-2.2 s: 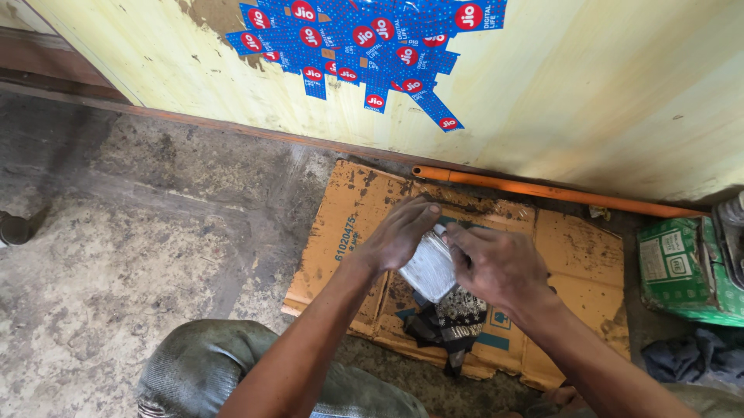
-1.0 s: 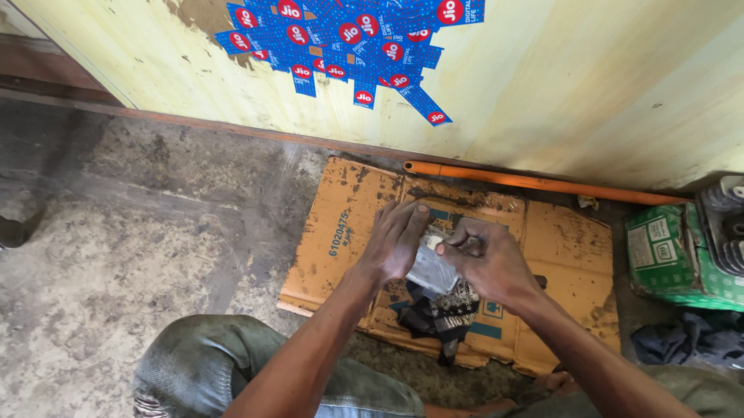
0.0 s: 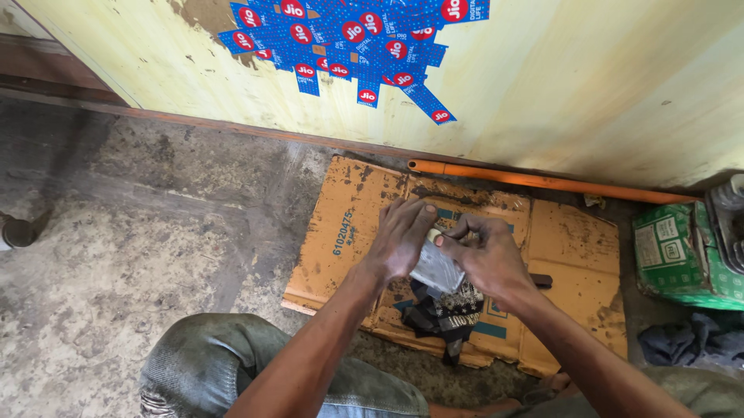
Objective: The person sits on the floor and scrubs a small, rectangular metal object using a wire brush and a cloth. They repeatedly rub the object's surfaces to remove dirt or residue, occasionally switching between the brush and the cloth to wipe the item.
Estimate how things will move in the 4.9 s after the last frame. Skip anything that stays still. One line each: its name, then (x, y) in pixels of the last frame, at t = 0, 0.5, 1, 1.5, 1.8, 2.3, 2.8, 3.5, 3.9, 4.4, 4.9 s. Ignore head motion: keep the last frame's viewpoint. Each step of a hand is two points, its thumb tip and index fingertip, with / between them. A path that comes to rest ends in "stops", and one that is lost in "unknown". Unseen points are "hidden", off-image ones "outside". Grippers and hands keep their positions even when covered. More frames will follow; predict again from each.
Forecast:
silver metal engine cover: (438, 264) (436, 264) (433, 255) (431, 249) (434, 246) (430, 248) (445, 240) (452, 236) (445, 238) (440, 239) (447, 239)
left hand: (425, 212)/(425, 228) (426, 216)/(426, 224) (420, 210)/(421, 226) (420, 212)/(425, 210) (416, 199)/(422, 221) (410, 210)/(408, 199) (415, 217)/(408, 211) (416, 220)/(409, 209) (412, 221)/(407, 212) (403, 208)/(408, 228) (408, 207)/(419, 242)
right hand: (439, 244)/(447, 248) (441, 246)/(448, 248) (450, 249)/(451, 248) (440, 249)/(439, 242) (439, 228)/(443, 226) (440, 240)/(443, 218) (436, 241)/(438, 240) (437, 249)/(441, 244) (442, 234)/(443, 232) (440, 258)/(432, 233) (446, 259)/(440, 232)

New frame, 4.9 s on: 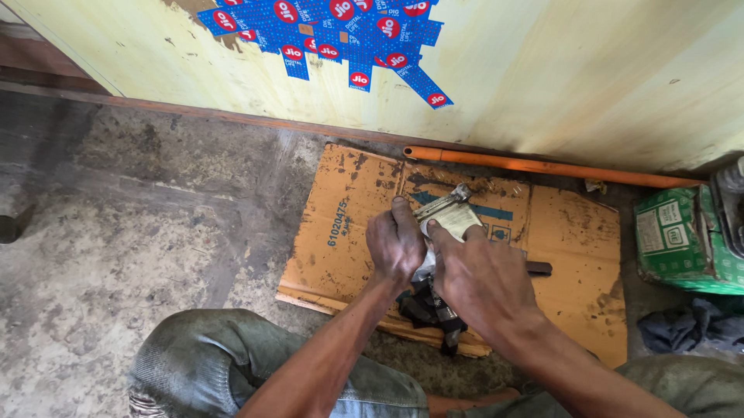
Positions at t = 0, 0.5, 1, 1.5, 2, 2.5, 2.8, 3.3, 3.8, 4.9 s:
silver metal engine cover: (442, 231) (444, 230) (442, 227) (424, 235) (430, 234) (441, 228) (438, 230) (442, 229) (439, 232) (415, 254)
flat metal scraper blade: (429, 232) (430, 235) (437, 240) (453, 233) (437, 249) (440, 248) (440, 244) (439, 249) (436, 249) (506, 290)
dark folded sandpaper strip: (536, 268) (536, 268) (536, 268) (536, 268) (536, 268) (536, 268) (536, 268) (536, 268) (536, 268) (511, 265)
left hand: (400, 199)/(413, 235) (401, 207)/(414, 238) (406, 207)/(410, 227) (381, 196)/(394, 231) (388, 198)/(402, 238) (398, 202)/(416, 237) (395, 201)/(413, 237) (401, 204)/(413, 237) (401, 207)/(407, 233) (369, 193)/(386, 204)
right hand: (441, 253)/(433, 224) (435, 257)/(430, 231) (429, 243)/(427, 226) (450, 242)/(447, 210) (431, 262)/(426, 231) (427, 253)/(427, 232) (428, 248)/(429, 230) (439, 267)/(432, 234) (440, 269)/(425, 231) (508, 264)/(512, 249)

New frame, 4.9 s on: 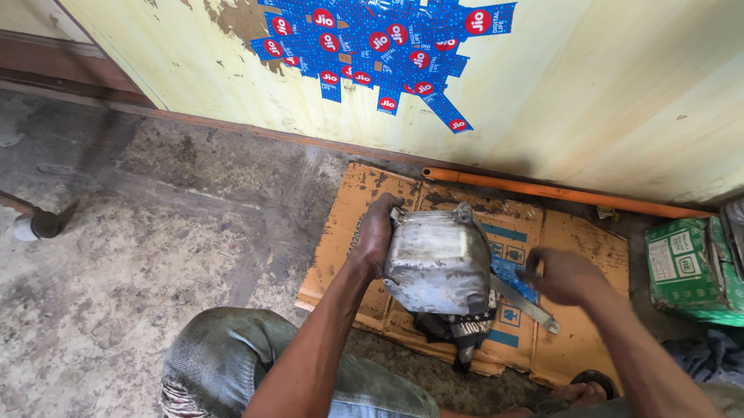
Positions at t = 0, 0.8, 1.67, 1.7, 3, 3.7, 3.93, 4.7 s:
silver metal engine cover: (437, 260) (449, 265) (451, 270) (450, 270) (460, 270) stops
dark folded sandpaper strip: (530, 276) (478, 224) (474, 224) (475, 224) (484, 218) (480, 220) (483, 221) (476, 219)
left hand: (398, 200)/(412, 211) (427, 211)/(433, 245) (431, 213)/(436, 248) (430, 213)/(435, 248) (433, 215)/(441, 249) (439, 224)/(438, 246) (435, 220)/(442, 253) (436, 221)/(438, 249)
right hand: (526, 278)/(530, 264) (458, 233)/(456, 223) (459, 239)/(455, 230) (461, 236)/(458, 227) (464, 236)/(464, 230) (461, 236)/(460, 230) (462, 234)/(465, 228) (466, 228)/(466, 220)

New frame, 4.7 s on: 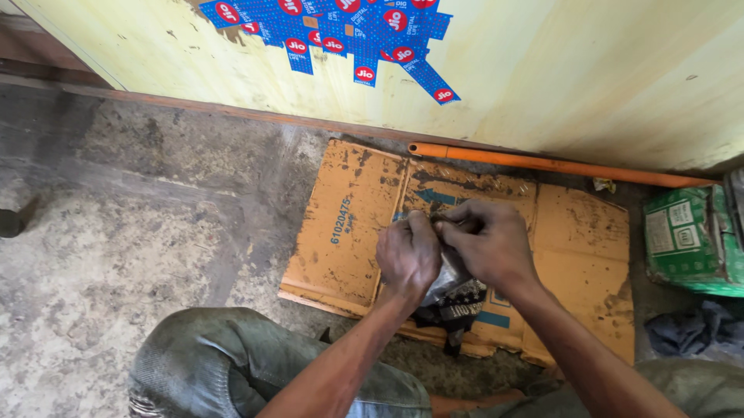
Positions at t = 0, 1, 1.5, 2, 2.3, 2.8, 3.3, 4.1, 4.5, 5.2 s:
silver metal engine cover: (445, 267) (404, 261) (408, 251) (407, 241) (403, 242) (395, 247) (379, 245) (381, 241) (380, 245) (379, 246)
dark folded sandpaper strip: (456, 224) (495, 217) (470, 232) (466, 231) (463, 226) (448, 202) (447, 228) (440, 205) stops
left hand: (418, 215)/(423, 244) (437, 203)/(417, 237) (463, 193)/(441, 229) (451, 182)/(436, 218) (445, 180)/(429, 215) (417, 173)/(405, 211) (387, 169)/(377, 206) (387, 165)/(381, 203) (392, 171)/(384, 204) (384, 172)/(381, 211)
right hand: (451, 223)/(451, 214) (476, 211)/(480, 216) (457, 237)/(455, 240) (453, 224)/(452, 227) (449, 215)/(449, 221) (439, 201)/(441, 207) (445, 223)/(448, 218) (426, 203)/(430, 205) (427, 202)/(431, 201) (422, 203)/(426, 199)

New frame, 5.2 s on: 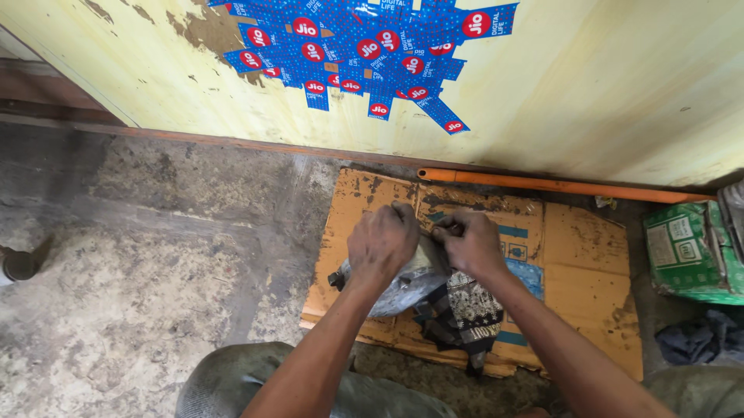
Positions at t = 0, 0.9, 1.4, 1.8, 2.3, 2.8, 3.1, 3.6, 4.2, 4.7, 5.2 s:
silver metal engine cover: (398, 274) (401, 287) (411, 287) (424, 286) (418, 284) (418, 282) (412, 278) (410, 281) (403, 282) stops
flat metal scraper blade: hidden (538, 312) (498, 283) (495, 301) (493, 300) (488, 291) (483, 284) (479, 289) (483, 288) (479, 289) (476, 278)
dark folded sandpaper strip: (449, 230) (530, 321) hidden hidden hidden hidden hidden hidden hidden hidden hidden
left hand: (401, 202)/(398, 239) (417, 216)/(405, 245) (474, 246)/(447, 276) (489, 255)/(466, 279) (478, 243)/(452, 271) (475, 242)/(452, 269) (458, 234)/(436, 262) (463, 238)/(437, 267) (444, 235)/(419, 261) (448, 240)/(421, 265) (431, 234)/(408, 260)
right hand: (435, 229)/(438, 225) (526, 302)/(525, 284) (513, 296)/(499, 272) (497, 312)/(479, 297) (486, 308)/(475, 293) (493, 307)/(471, 290) (472, 289)/(463, 278) (482, 298)/(464, 285) (471, 296)/(461, 287) (471, 298)/(460, 289) (464, 285)/(454, 273)

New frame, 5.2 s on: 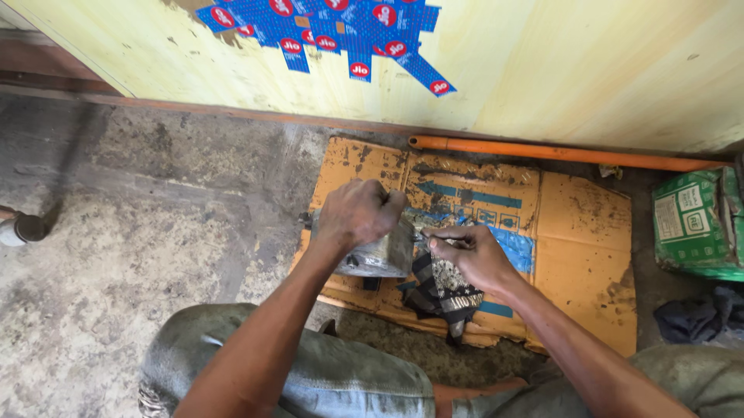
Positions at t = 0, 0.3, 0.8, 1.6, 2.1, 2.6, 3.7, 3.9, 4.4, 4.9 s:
left hand: (397, 195)/(373, 222) (395, 192)/(370, 224) (398, 202)/(376, 227) (399, 194)/(377, 225) (394, 191)/(376, 226) (397, 190)/(379, 222) (401, 195)/(391, 225) stops
right hand: (433, 248)/(425, 236) (431, 254)/(424, 243) (429, 252)/(418, 240) (446, 260)/(428, 233) (431, 246)/(428, 234) (424, 246)/(425, 242) (434, 241)/(430, 234) (434, 242)/(427, 239) (434, 240)/(429, 235) (437, 237)/(431, 232)

